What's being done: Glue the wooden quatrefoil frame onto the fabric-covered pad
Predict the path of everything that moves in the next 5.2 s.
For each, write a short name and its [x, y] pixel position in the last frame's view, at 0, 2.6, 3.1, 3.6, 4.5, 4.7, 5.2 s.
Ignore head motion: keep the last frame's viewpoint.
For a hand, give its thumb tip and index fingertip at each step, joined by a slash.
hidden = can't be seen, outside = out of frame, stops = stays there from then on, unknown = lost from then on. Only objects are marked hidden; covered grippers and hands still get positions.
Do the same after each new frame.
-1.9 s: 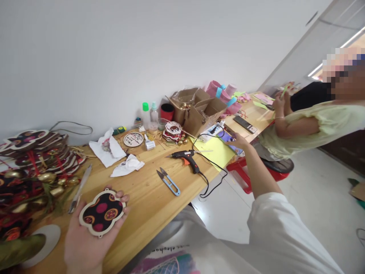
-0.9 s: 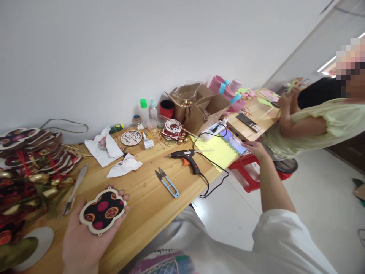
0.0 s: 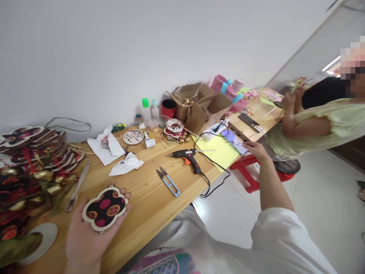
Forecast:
wooden quatrefoil frame with patterned fabric pad: [106, 209] [99, 208] [102, 208] [120, 195] [147, 206] [147, 207] [150, 202]
left hand: [92, 201]/[110, 185] [79, 207]/[97, 189] [78, 205]/[100, 189] [85, 192]/[122, 173] unknown

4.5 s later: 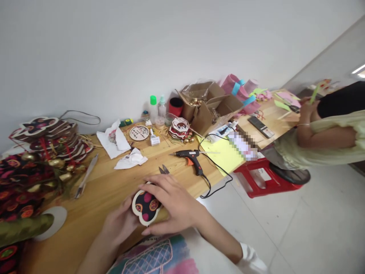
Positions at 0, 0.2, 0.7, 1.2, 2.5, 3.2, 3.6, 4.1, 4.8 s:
wooden quatrefoil frame with patterned fabric pad: [147, 204] [148, 204] [150, 199] [149, 202] [138, 203] [146, 218] [146, 220] [135, 211] [139, 207]
right hand: [142, 238]/[137, 188] [143, 240]/[138, 188] [145, 223]/[138, 190] [146, 227]/[136, 190] [144, 234]/[140, 185] [148, 252]/[147, 188] [151, 257]/[146, 192] [156, 245]/[145, 211] [148, 216]/[153, 212]

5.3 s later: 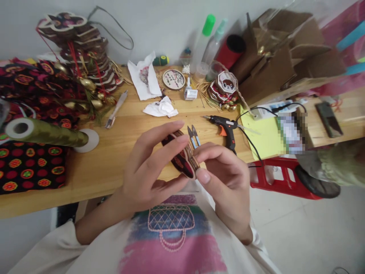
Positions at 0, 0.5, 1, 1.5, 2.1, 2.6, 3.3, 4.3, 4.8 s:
wooden quatrefoil frame with patterned fabric pad: [180, 155] [180, 152] [184, 155] [186, 159] [170, 168] [179, 178] [182, 183] [187, 172] [184, 170]
left hand: [189, 170]/[190, 136] [174, 159]/[161, 122] [166, 161]/[176, 161] [173, 167]/[178, 167] [183, 169]/[187, 164] [187, 186]/[189, 175] [191, 184]/[191, 175] [199, 194]/[197, 165] [197, 187]/[205, 163]
right hand: [195, 173]/[196, 166] [200, 162]/[209, 151] [198, 156]/[197, 143] [198, 156]/[193, 142] [191, 165]/[187, 155] [197, 170]/[193, 159] [192, 169]/[189, 159] [194, 163]/[194, 154] unknown

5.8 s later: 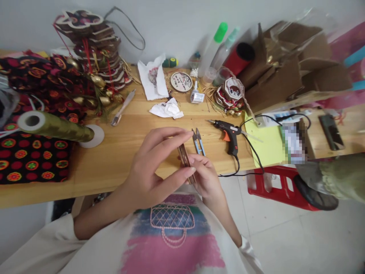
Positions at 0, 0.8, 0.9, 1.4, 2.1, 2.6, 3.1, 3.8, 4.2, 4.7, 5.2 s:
wooden quatrefoil frame with patterned fabric pad: [186, 161] [185, 158] [185, 157] [194, 164] [194, 174] [197, 177] [194, 180] hidden hidden hidden hidden
left hand: [189, 166]/[198, 137] [174, 155]/[183, 147] [172, 155]/[181, 149] [196, 185]/[203, 169] [200, 185]/[202, 181] [199, 183]/[207, 183] [199, 191]/[215, 183] unknown
right hand: [188, 158]/[183, 161] [200, 153]/[193, 152] [204, 153]/[195, 155] [217, 171]/[205, 161] [220, 172]/[208, 164] [211, 190]/[214, 175] [206, 183]/[211, 166] unknown

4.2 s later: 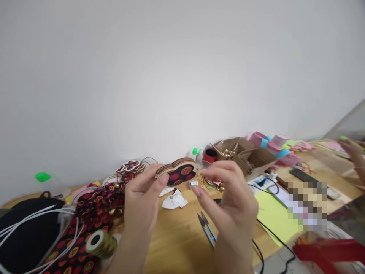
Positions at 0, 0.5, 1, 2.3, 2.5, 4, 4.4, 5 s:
wooden quatrefoil frame with patterned fabric pad: [177, 173] [178, 171] [186, 174] [189, 175] [188, 175] [186, 193] [180, 184] [186, 182]
left hand: [168, 173]/[167, 167] [175, 180]/[173, 172] [181, 184]/[183, 174] [184, 184]/[191, 178] [183, 185]/[191, 178] [189, 191]/[200, 174] [189, 184]/[194, 166] [191, 184]/[197, 166]
right hand: [195, 185]/[201, 171] [175, 188]/[174, 184] [188, 182]/[187, 184] [200, 177]/[199, 173] [197, 179]/[195, 174] unknown

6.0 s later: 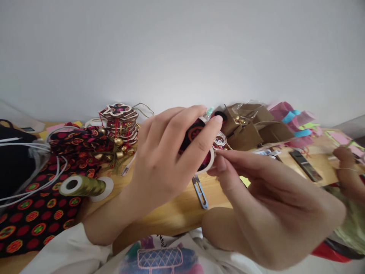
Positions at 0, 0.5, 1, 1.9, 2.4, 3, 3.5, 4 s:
wooden quatrefoil frame with patterned fabric pad: [197, 145] [130, 117] [150, 128] [180, 142] [184, 144] [190, 149] [176, 148] [180, 147]
left hand: [202, 144]/[227, 123] [154, 123]/[149, 71] unknown
right hand: [220, 165]/[222, 156] [197, 134]/[194, 143] [157, 123]/[155, 124] [202, 156]/[190, 158] [208, 156]/[198, 166] [215, 167]/[208, 170] [219, 164]/[221, 170] [217, 161]/[213, 156]

